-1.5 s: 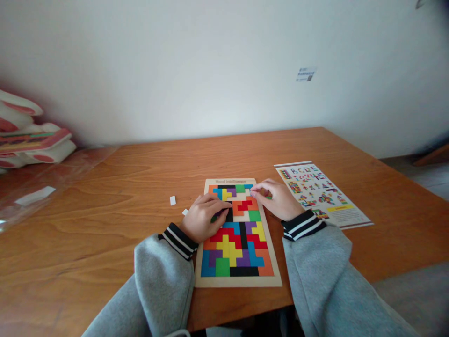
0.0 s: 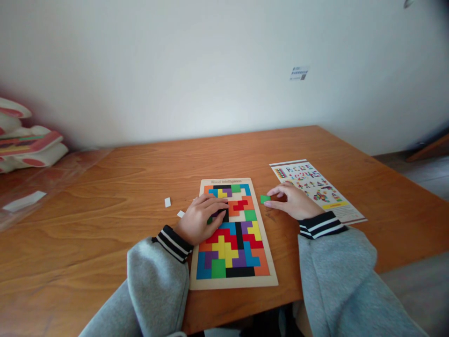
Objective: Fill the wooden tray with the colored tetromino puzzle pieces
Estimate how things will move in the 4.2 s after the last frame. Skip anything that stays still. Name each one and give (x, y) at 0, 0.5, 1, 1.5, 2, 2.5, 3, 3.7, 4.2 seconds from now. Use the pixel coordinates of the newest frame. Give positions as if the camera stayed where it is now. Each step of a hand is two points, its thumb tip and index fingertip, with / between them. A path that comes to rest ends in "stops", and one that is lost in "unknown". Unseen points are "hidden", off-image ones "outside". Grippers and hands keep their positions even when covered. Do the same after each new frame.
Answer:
green square puzzle piece: (265, 199) (261, 186) (242, 188) (236, 195) stops
left hand: (223, 212)/(230, 208) (223, 212)/(231, 208) (223, 213)/(231, 209) (224, 213)/(231, 208) (224, 214)/(231, 202) (225, 213)/(231, 201) (224, 213)/(231, 201) (217, 203)/(219, 197) (210, 203)/(213, 198)
right hand: (266, 202)/(268, 198) (258, 189)/(259, 190) (245, 190)/(242, 185) (240, 190)/(233, 190) (241, 193)/(235, 191) (233, 212)/(235, 198) (234, 211)/(235, 198) (233, 214)/(235, 199) (242, 203)/(240, 198)

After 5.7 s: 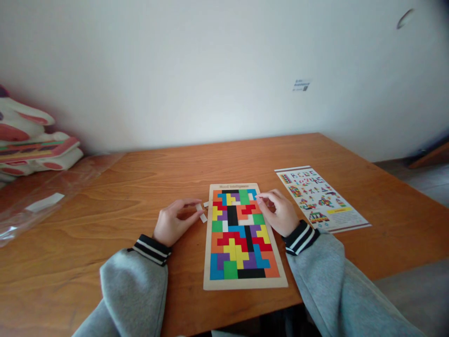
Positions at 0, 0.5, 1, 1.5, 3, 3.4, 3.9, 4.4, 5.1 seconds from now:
purple puzzle piece: (250, 262) (250, 262) (250, 262) (250, 262) (250, 262) (250, 262) (250, 262) (251, 272) (250, 271)
left hand: (202, 211)/(199, 203) (233, 204)/(229, 200) (231, 221)/(238, 211) (235, 222)/(239, 209) (235, 222)/(239, 213) (236, 224)/(241, 215) (235, 222)/(240, 213) (236, 256)/(245, 252) (238, 253)/(247, 248)
right hand: (258, 199)/(256, 200) (257, 201)/(254, 201) (255, 205)/(250, 205) (245, 214)/(235, 200) (242, 217)/(241, 195) (250, 226)/(243, 217) (255, 234)/(247, 227) (265, 281)/(252, 259) (259, 301)/(251, 284)

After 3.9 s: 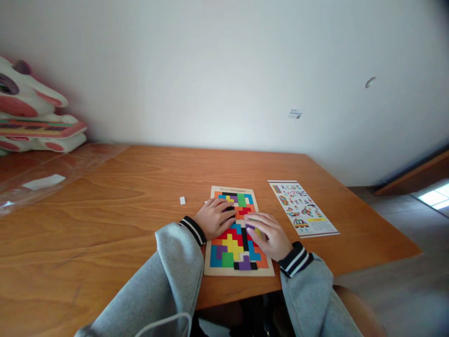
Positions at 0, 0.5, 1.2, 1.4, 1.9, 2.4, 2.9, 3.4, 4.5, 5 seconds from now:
purple puzzle piece: (245, 264) (245, 263) (243, 262) (243, 262) (243, 255) stops
left hand: (234, 219)/(238, 212) (235, 245)/(243, 242) (236, 244)/(244, 241) (236, 244)/(243, 242) (236, 247)/(243, 244) (236, 248)/(244, 244) (236, 250)/(246, 244) (239, 256)/(251, 243) (237, 254)/(248, 246) (220, 229)/(231, 222)
right hand: (251, 230)/(244, 223) (257, 269)/(248, 249) (252, 283)/(246, 270) (252, 284)/(245, 267) (250, 276)/(243, 260) (254, 279)/(247, 264) (255, 274)/(247, 258) (253, 273)/(246, 259) (253, 270)/(246, 257) (252, 245)/(249, 237)

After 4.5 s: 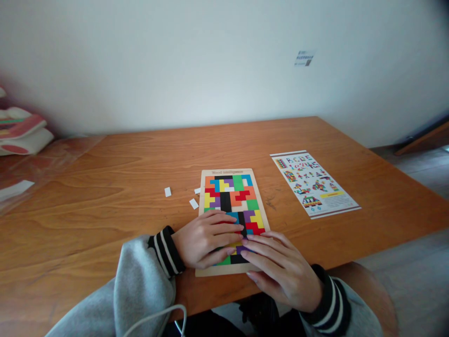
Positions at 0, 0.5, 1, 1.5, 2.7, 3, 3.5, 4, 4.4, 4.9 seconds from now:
small white puzzle piece: (168, 192) (168, 192) (168, 192) (169, 192) (192, 181) (192, 181) (192, 181) (188, 183) (184, 185) (180, 187)
small white puzzle piece: (194, 203) (194, 203) (194, 203) (194, 203) (194, 203) (194, 203) (194, 203) (194, 203) (183, 197) (176, 196)
small white puzzle piece: (197, 191) (197, 191) (197, 191) (198, 187) (245, 179) (245, 182) (245, 181) (245, 182) (241, 181) (237, 180)
left hand: (231, 250)/(245, 239) (209, 222)/(222, 213) (168, 195)/(169, 186) (171, 195)/(173, 186) (200, 197)/(205, 193) (198, 201)/(205, 197) (194, 203)/(198, 190) (194, 206)/(198, 194) (186, 199)/(192, 192) (177, 192)/(185, 188)
right hand: (250, 269)/(242, 255) (248, 240)/(244, 231) (196, 197)/(198, 194) (193, 193)/(197, 185) (242, 176)/(243, 178) (242, 177)/(244, 177) (245, 176)/(244, 173) (244, 176)/(243, 176) (240, 181)/(241, 176) (231, 179)/(233, 174)

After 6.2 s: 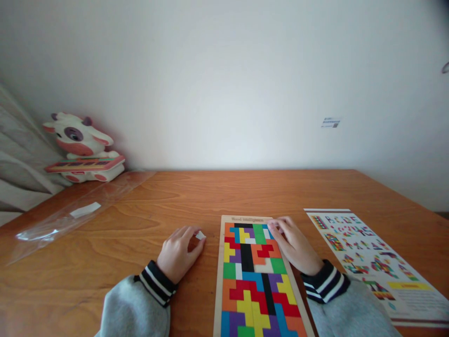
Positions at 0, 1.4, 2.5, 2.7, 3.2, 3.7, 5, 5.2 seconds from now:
small white puzzle piece: (201, 236) (246, 243) (272, 247) (275, 257) (275, 259) (273, 269) (275, 271) (276, 271)
left hand: (203, 237)/(201, 232) (247, 250)/(246, 238) (252, 273)/(267, 268) (249, 275)/(267, 278) (250, 284)/(270, 276) (253, 282)/(266, 279) stops
right hand: (272, 226)/(268, 229) (248, 248)/(241, 253) (270, 246)/(261, 242) (268, 259)/(263, 255) (269, 268)/(263, 265) (266, 259)/(266, 254) (260, 265)/(277, 258) (262, 265)/(273, 256)

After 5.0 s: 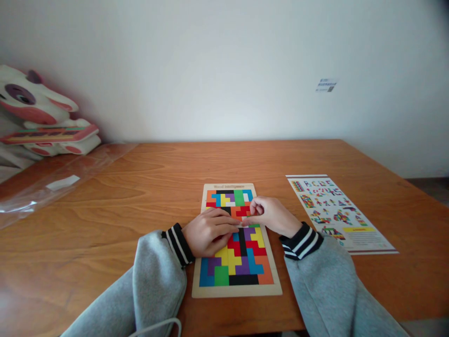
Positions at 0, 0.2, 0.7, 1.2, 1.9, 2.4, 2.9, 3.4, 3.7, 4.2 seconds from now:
wooden puzzle tray: (232, 238) (232, 238) (232, 238) (231, 227) (226, 210) stops
left hand: (230, 233)/(241, 232) (230, 233)/(240, 232) (224, 223)/(232, 217) (209, 234)/(210, 201) (192, 209)/(198, 199) (185, 238)/(193, 223) (180, 241)/(181, 225) (178, 244)/(181, 227) (178, 246)/(181, 228) (199, 192)/(197, 180)
right hand: (238, 222)/(254, 216) (239, 222)/(251, 215) (247, 203)/(248, 208) (243, 216)/(248, 199) (257, 204)/(253, 194) (266, 224)/(266, 201) (265, 231)/(263, 213) (264, 232)/(262, 213) (264, 234)/(263, 214) (262, 207)/(258, 205)

